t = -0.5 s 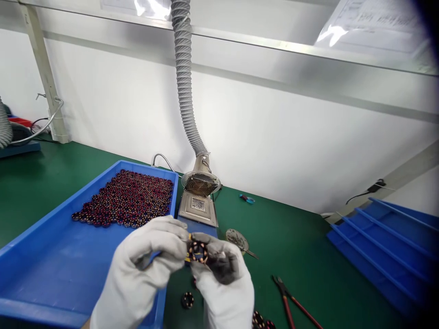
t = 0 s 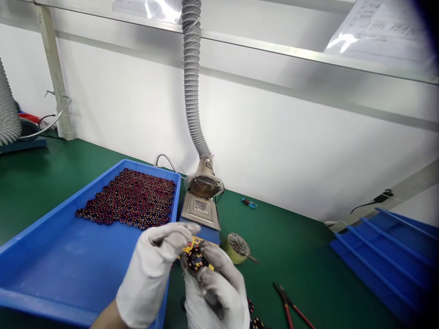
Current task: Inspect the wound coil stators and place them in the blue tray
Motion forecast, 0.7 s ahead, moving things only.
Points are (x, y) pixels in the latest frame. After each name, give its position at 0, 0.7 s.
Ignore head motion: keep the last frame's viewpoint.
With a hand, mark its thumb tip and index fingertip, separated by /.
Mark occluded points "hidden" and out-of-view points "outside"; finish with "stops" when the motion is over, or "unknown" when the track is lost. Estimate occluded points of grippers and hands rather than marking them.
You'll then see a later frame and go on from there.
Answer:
left hand: (188, 233)/(189, 236) (196, 239)/(193, 225)

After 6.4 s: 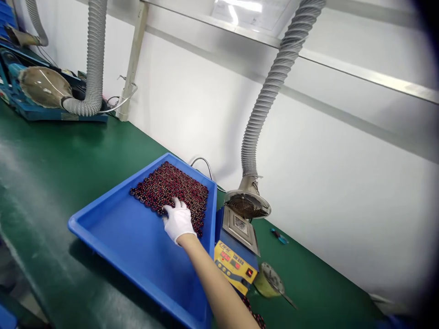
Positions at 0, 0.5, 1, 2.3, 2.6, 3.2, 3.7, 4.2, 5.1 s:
wound coil stator: hidden (221, 318) (299, 304) (308, 300) (317, 312) (297, 297) (289, 295) (295, 297) (305, 300)
right hand: (164, 218)/(163, 209) (223, 323)/(218, 314) (319, 318)/(298, 281) (304, 294)/(305, 284) (338, 306)/(343, 313) (288, 284)/(277, 270) (284, 277)/(270, 271) (286, 278)/(276, 272) (297, 279)/(287, 275)

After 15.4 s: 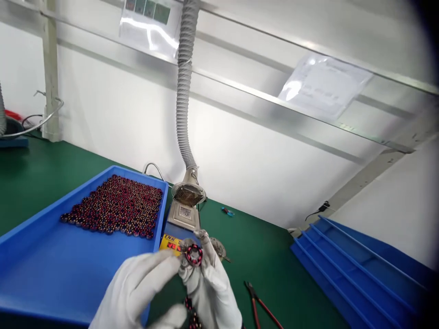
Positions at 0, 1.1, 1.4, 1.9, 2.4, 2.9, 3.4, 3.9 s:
red wound coil stator: (194, 255) (195, 247) (190, 247) (188, 248) (186, 249) (192, 249) (191, 252) (189, 254)
right hand: (202, 262)/(196, 237) (194, 241)/(193, 237) (196, 237)/(191, 236) (194, 241)/(185, 239) (193, 248)/(189, 237) (199, 247)/(192, 240) (196, 253)/(188, 238) (195, 255)/(187, 239)

